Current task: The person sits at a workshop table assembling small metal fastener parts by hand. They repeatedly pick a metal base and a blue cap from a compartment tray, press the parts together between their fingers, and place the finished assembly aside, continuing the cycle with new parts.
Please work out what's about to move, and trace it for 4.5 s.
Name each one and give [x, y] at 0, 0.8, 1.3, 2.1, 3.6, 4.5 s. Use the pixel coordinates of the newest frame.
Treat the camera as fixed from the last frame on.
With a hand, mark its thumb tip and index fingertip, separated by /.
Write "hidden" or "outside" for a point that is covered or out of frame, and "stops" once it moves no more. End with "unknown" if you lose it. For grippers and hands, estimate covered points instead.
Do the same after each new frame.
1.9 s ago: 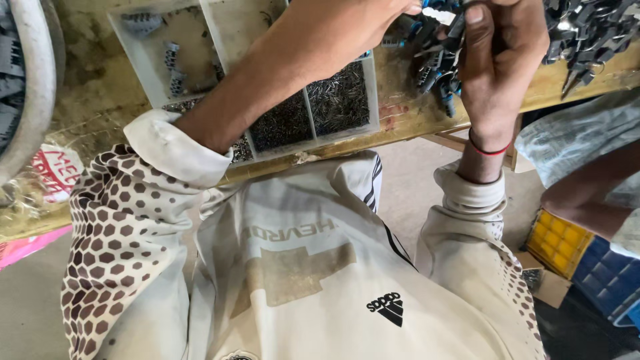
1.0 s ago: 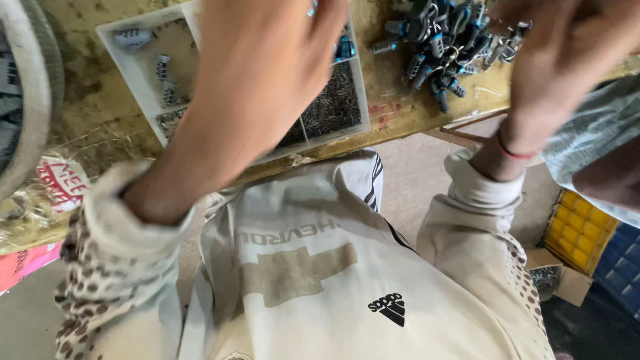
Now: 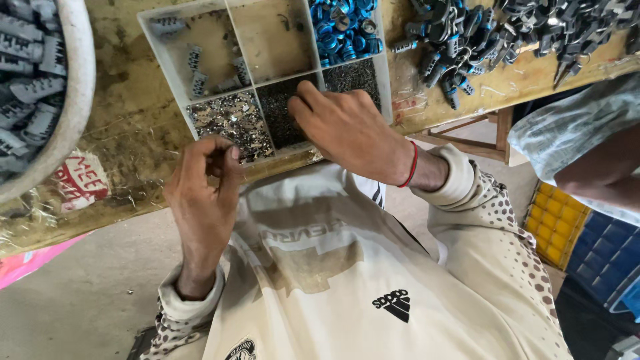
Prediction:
grey slotted lock cylinder: [194, 57] [194, 57] [194, 57] [194, 57] [194, 57] [308, 152]
left hand: [235, 152]/[225, 146] [305, 158]/[302, 139] [308, 158]/[308, 143] [301, 155]/[301, 147] [305, 178]/[309, 170] [298, 162]/[297, 163]
right hand: [316, 128]/[306, 108] [328, 151]/[324, 147] [330, 154]/[323, 156] [361, 123]/[366, 117] [316, 173]/[309, 152] [320, 147]/[300, 134]

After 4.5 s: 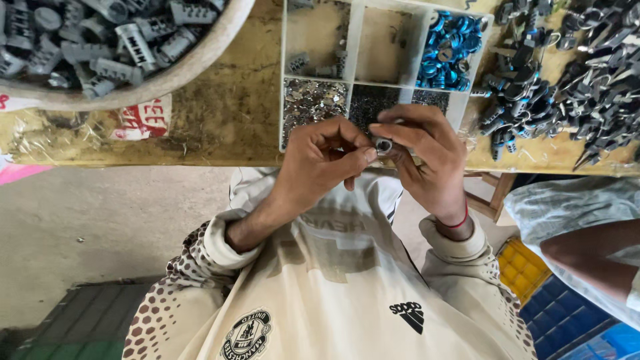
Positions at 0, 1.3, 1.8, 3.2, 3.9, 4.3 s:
grey slotted lock cylinder: [383, 146] [366, 146] [375, 156] hidden [391, 155] [398, 164]
round blue cap: hidden hidden hidden [450, 65] [396, 157] [404, 167]
left hand: [369, 152]/[365, 153] [354, 149]/[352, 135] [369, 165]/[367, 151] [382, 146]/[383, 143] [375, 174]/[387, 166] [396, 170]/[417, 147]
right hand: [386, 145]/[382, 127] [426, 212]/[404, 222] [373, 183]/[372, 182] [459, 53]/[466, 55] [407, 157]/[411, 153] [404, 161]/[414, 142]

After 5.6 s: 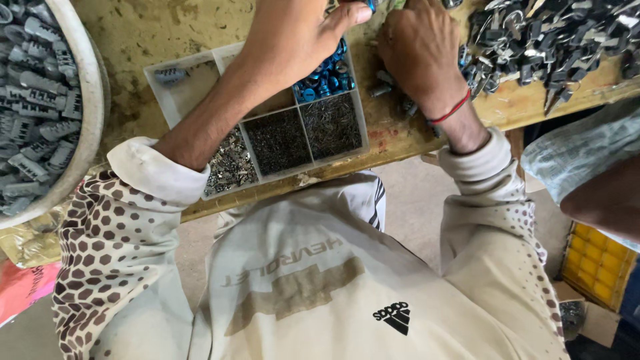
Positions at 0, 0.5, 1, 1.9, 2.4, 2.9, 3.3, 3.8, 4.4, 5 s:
grey slotted lock cylinder: hidden hidden [401, 10] [419, 7] hidden hidden hidden hidden hidden hidden
round blue cap: hidden hidden [410, 10] [428, 6] hidden hidden hidden hidden hidden hidden
black-headed keys on a ring: hidden [406, 54] [435, 21] [442, 16] hidden hidden hidden hidden hidden hidden
right hand: [389, 36]/[396, 38] [402, 24]/[400, 28] [438, 17]/[428, 9] [455, 2]/outside [317, 149]/[308, 138] [300, 161]/[289, 138] [290, 160]/[288, 153] [308, 163]/[304, 160] [330, 146]/[332, 140] [354, 125]/[355, 120]

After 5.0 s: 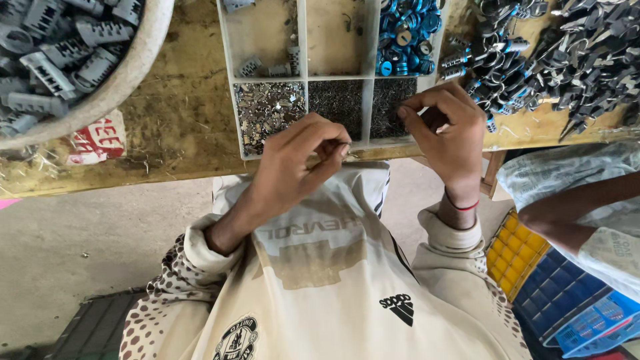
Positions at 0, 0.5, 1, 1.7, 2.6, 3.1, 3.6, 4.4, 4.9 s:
grey slotted lock cylinder: [294, 59] [294, 59] [294, 59] [294, 59] [347, 147] [343, 148] [354, 147] [370, 146] [404, 153]
round blue cap: hidden hidden hidden hidden hidden hidden [408, 55] [377, 147] [412, 156]
left hand: [342, 150]/[343, 139] [352, 151]/[357, 145] [353, 154]/[355, 144] [325, 151]/[331, 148] [332, 153]/[327, 154] [341, 162]/[336, 145] [341, 154]/[348, 149] [353, 168]/[363, 158] [399, 163]/[420, 141]
right hand: [405, 114]/[408, 109] [369, 153]/[377, 145] [368, 155]/[377, 146] [317, 69]/[317, 57] [359, 145]/[340, 135] [352, 155]/[351, 128] [413, 59]/[416, 43] [386, 151]/[391, 139] [450, 106]/[450, 83]

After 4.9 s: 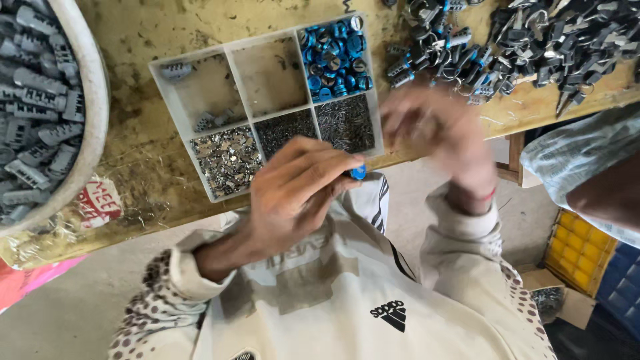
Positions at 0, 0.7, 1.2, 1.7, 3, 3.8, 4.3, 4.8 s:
grey slotted lock cylinder: [351, 170] outside [405, 7] [395, 12] [429, 32] hidden hidden hidden
round blue cap: [358, 172] outside [411, 8] [402, 15] [437, 28] hidden hidden hidden
black-headed keys on a ring: hidden [428, 10] [437, 23] [449, 28] [461, 15] hidden hidden hidden
left hand: [352, 180]/[355, 159] outside [388, 12]/outside [390, 18]/[413, 1] [426, 6]/outside [240, 172]/[237, 167] [239, 177]/[234, 169] [293, 165]/[291, 151]
right hand: [397, 113]/[389, 92] [420, 14]/[420, 6] [422, 30]/[445, 20] [423, 31]/outside [450, 34]/outside [309, 158]/[289, 137] [297, 156]/[297, 143] [314, 148]/[307, 148]

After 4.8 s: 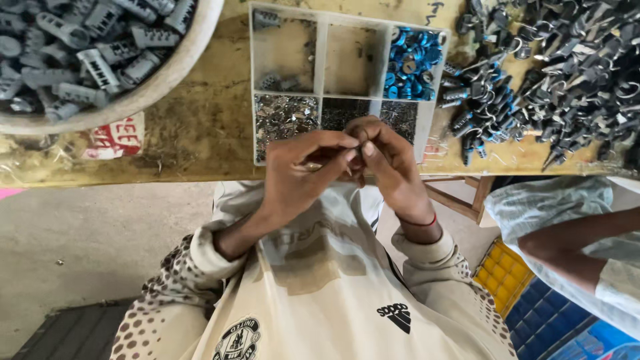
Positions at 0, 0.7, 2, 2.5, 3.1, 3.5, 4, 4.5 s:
left hand: [345, 153]/[349, 139] [346, 156]/[354, 142] [350, 147]/[352, 135] [346, 151]/[350, 137] [343, 156]/[348, 145] [350, 160]/[353, 151] [347, 166]/[353, 159] [332, 180]/[335, 175]
right hand: [368, 142]/[358, 140] [367, 150]/[355, 150] [371, 137]/[352, 139] [363, 145]/[360, 143] [399, 142]/[407, 133] [404, 137]/[407, 131] [363, 164]/[370, 159] [341, 148]/[345, 135]

